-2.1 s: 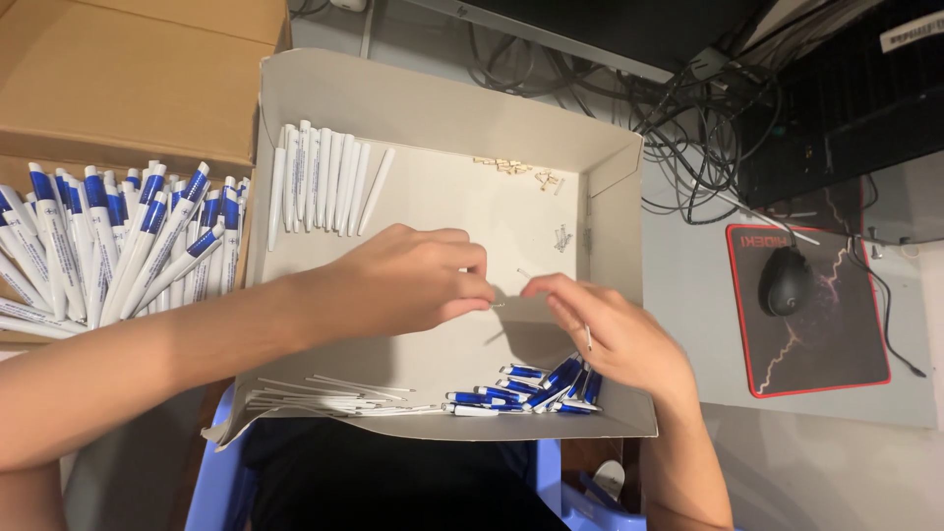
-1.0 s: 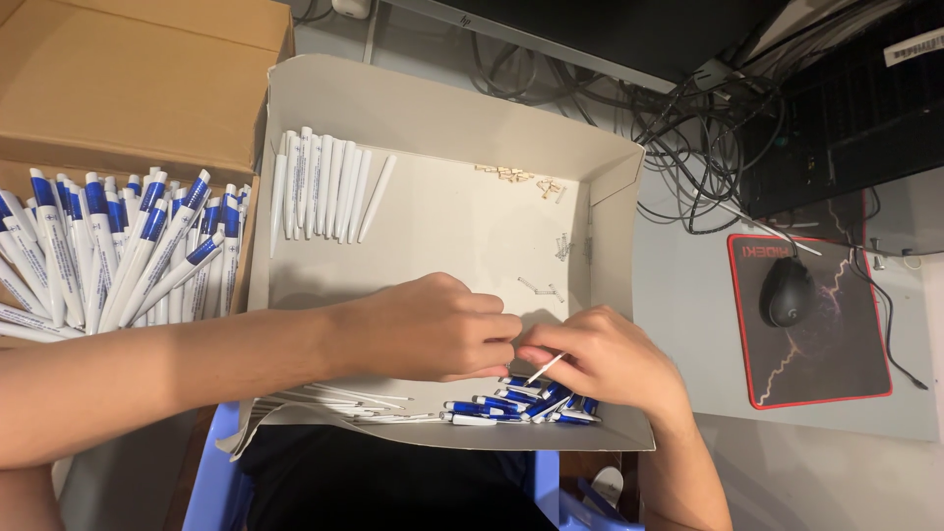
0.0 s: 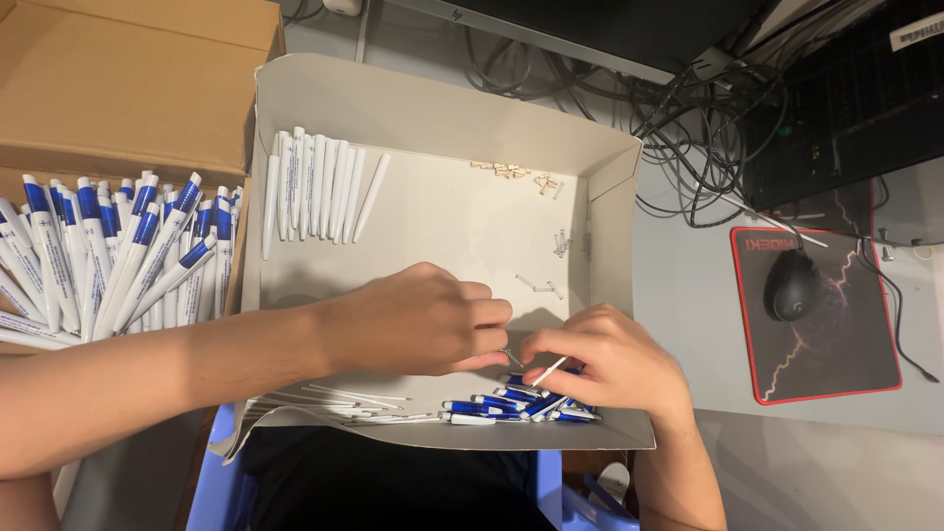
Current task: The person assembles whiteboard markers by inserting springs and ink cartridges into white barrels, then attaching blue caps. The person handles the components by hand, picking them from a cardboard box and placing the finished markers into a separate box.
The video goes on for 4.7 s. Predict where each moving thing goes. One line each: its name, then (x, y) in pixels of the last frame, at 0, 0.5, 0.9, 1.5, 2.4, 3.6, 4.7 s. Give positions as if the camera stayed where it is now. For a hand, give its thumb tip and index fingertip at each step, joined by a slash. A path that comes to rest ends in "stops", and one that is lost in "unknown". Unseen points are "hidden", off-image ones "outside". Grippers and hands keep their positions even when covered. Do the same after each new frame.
thin white ink cartridge: (550, 370) (551, 365) (555, 344) (541, 355) (550, 350) (581, 322) (563, 329)
small metal spring: (513, 357) (513, 348) (520, 332) (520, 345) (519, 341) (512, 331) hidden
left hand: (494, 352)/(478, 340) (495, 352)/(477, 341) (492, 330)/(467, 323) (500, 338)/(476, 330) (501, 337)/(493, 331) (491, 323)/(471, 320) (500, 338)/(502, 323)
right hand: (523, 367)/(527, 365) (527, 350)/(542, 367) (542, 342)/(534, 347) (526, 351)/(522, 349) (542, 344)/(551, 357) (555, 317)/(532, 312) (541, 321)/(532, 326)

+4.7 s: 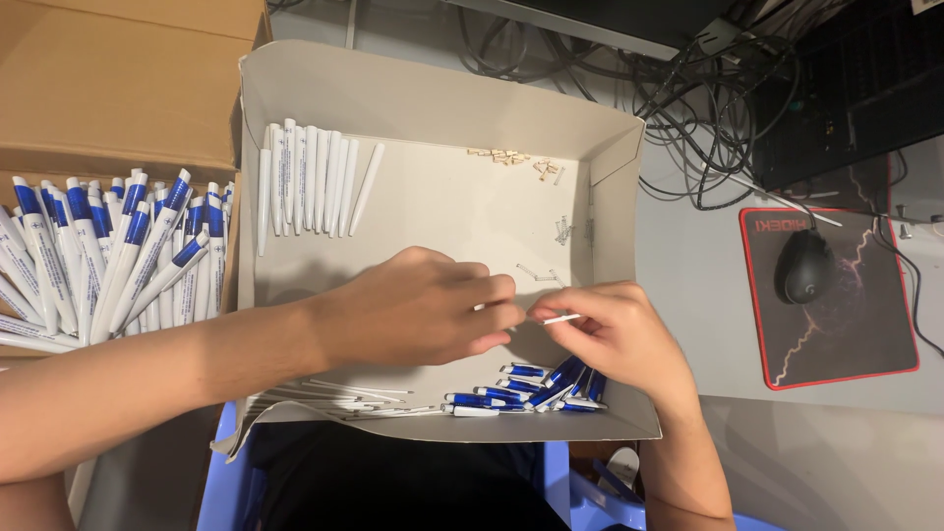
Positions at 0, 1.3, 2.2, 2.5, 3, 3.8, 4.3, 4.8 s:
thin white ink cartridge: (565, 319) (551, 308) (535, 317) (573, 332) (586, 325) (598, 332) (600, 327) (581, 325)
small metal spring: hidden (507, 300) (529, 322) (536, 330) (544, 319) (557, 327) (559, 320) (538, 318)
white pen barrel: (366, 189) (366, 189) (366, 189) (366, 189) (366, 189) (363, 217) (411, 181) (477, 294)
left hand: (499, 330)/(501, 315) (486, 293)/(466, 302) (496, 309)/(466, 322) (510, 336)/(507, 330) (396, 169)/(387, 169) (377, 172)/(355, 169) (410, 185)/(384, 184) (476, 295)/(440, 292)
right hand: (542, 311)/(532, 317) (566, 314)/(544, 311) (548, 325)/(533, 319) (547, 337)/(539, 317) (564, 329)/(565, 323) (576, 334)/(577, 331) (580, 328)/(578, 326) (559, 326)/(563, 326)

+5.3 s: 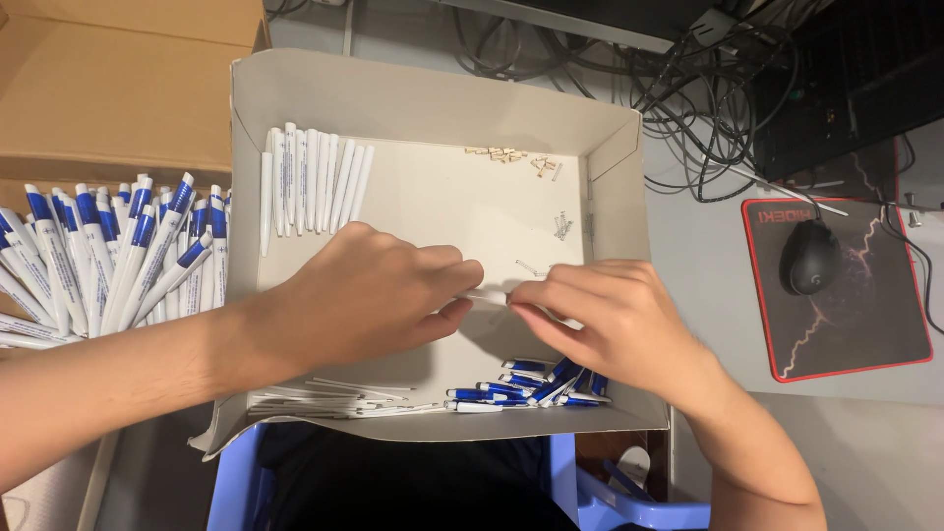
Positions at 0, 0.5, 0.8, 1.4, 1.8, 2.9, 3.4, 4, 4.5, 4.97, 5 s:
white pen barrel: (472, 295) (461, 299) (451, 285) (430, 282) (439, 285) (432, 287) (429, 287) (426, 287) (423, 290) (415, 289) (414, 289)
left hand: (465, 299)/(437, 291) (465, 314)/(456, 297) (454, 304)/(455, 292) (432, 300)/(427, 294) (434, 305)/(427, 296) (438, 309)/(420, 303) (436, 308)/(417, 304) (435, 309)/(414, 305) (430, 310)/(414, 300) stops
right hand: (517, 303)/(518, 300) (475, 317)/(472, 283) (566, 252)/(526, 253) (514, 304)/(483, 301) (517, 324)/(512, 339) (536, 364)/(508, 367) (556, 349)/(513, 353) (525, 370)/(516, 366) (509, 313)/(496, 298) (568, 184)/(563, 185) (574, 185)/(564, 183)

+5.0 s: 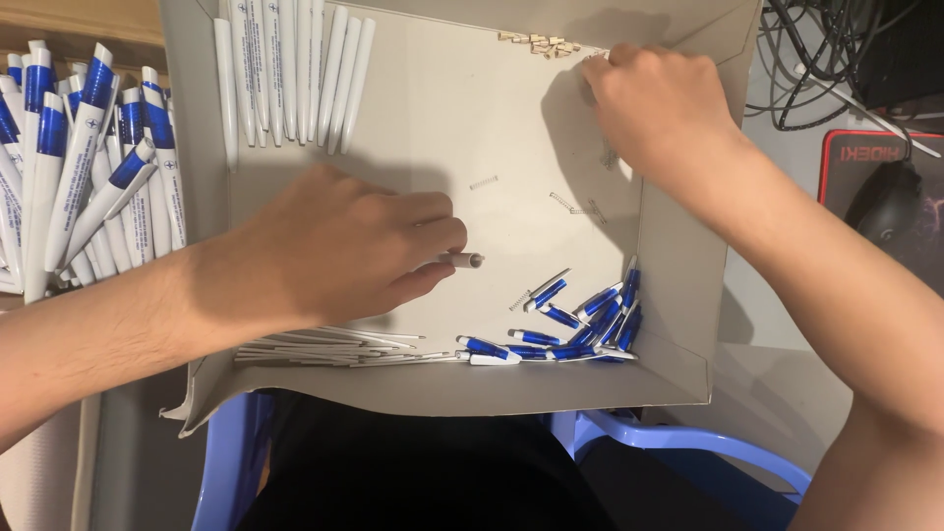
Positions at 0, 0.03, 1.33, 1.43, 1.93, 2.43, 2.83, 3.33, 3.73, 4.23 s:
small gold click piece: hidden hidden (508, 254) (508, 254) (515, 249) (511, 252) (515, 250) (511, 248) (510, 245) (523, 239)
blue cap with white clip: (547, 291) (547, 291) (547, 291) (547, 291) (547, 291) (547, 291) (547, 291) (545, 299) (544, 290) (612, 214)
left hand: (449, 257)/(435, 245) (449, 256)/(434, 245) (461, 252)/(457, 242) (458, 250)/(457, 243) (458, 251)/(458, 242) (458, 253)/(464, 241) (454, 249)/(460, 241) (453, 245)/(453, 236) stops
right hand: (629, 96)/(621, 96) (635, 97)/(622, 93) (524, 261)/(518, 252) (524, 261)/(515, 251) (532, 259)/(524, 253) (528, 259)/(521, 254) (520, 273)/(516, 248) (566, 300)/(555, 281) (561, 301)/(561, 280) (593, 238)/(589, 206)

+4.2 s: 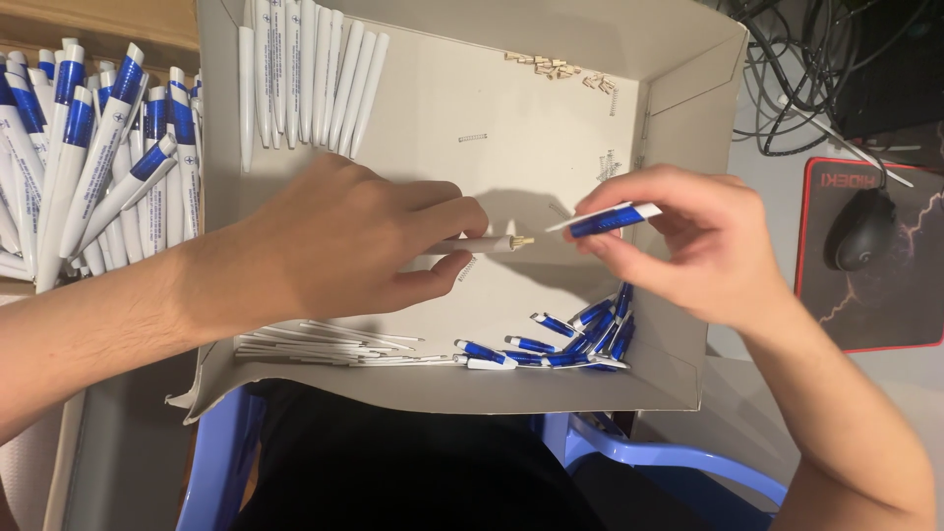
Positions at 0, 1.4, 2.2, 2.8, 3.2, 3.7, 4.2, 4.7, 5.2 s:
white pen barrel: (469, 245) (509, 249) (500, 252) (498, 251) (513, 263) (506, 265) (499, 261) (509, 274) (513, 286)
blue cap with white clip: (606, 220) (564, 253) (547, 254) (536, 260) (547, 269) (542, 269) (537, 271) (547, 280) (546, 286)
left hand: (461, 243)/(460, 233) (499, 270)/(510, 222) (512, 270)/(501, 225) (483, 250)/(486, 230) (510, 275)/(471, 256) (517, 292)/(506, 234) (500, 267)/(480, 239) (521, 290)/(467, 258) (527, 311)/(507, 252)
right hand: (588, 242)/(585, 211) (553, 256)/(568, 286) (556, 265)/(544, 247) (549, 272)/(545, 249) (566, 263)/(558, 301) (553, 275)/(543, 276) (536, 283)/(541, 257) (575, 283)/(567, 309) (572, 276)/(573, 301)

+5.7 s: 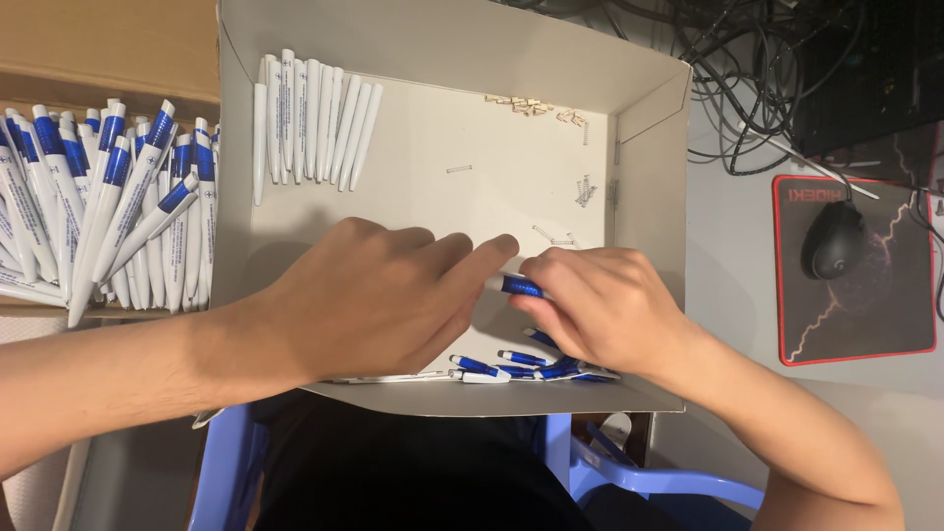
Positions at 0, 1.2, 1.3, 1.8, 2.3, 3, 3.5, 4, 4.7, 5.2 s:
small metal spring: hidden (455, 276) (450, 279) hidden hidden hidden (512, 289) (508, 298) (477, 304) hidden
thin white ink cartridge: hidden hidden hidden hidden (378, 340) (409, 347) (464, 298) (465, 307) (452, 310) (452, 279)
left hand: (466, 280)/(489, 248) (74, 147)/(68, 142) (62, 170)/(61, 183) (60, 176)/(73, 195) (292, 241)/(344, 273) (357, 327)/(360, 347) (445, 291)/(439, 304) (446, 301)/(429, 312) (457, 302)/(446, 306) (435, 286)/(438, 284)
right hand: (519, 298)/(535, 286) (496, 282)/(479, 277) (533, 264)/(493, 281) (523, 268)/(499, 285) (537, 282)/(542, 280) (529, 292)/(534, 285) (537, 297)/(533, 288) (533, 300)/(531, 296) (494, 308)/(488, 298) (472, 301)/(454, 265)

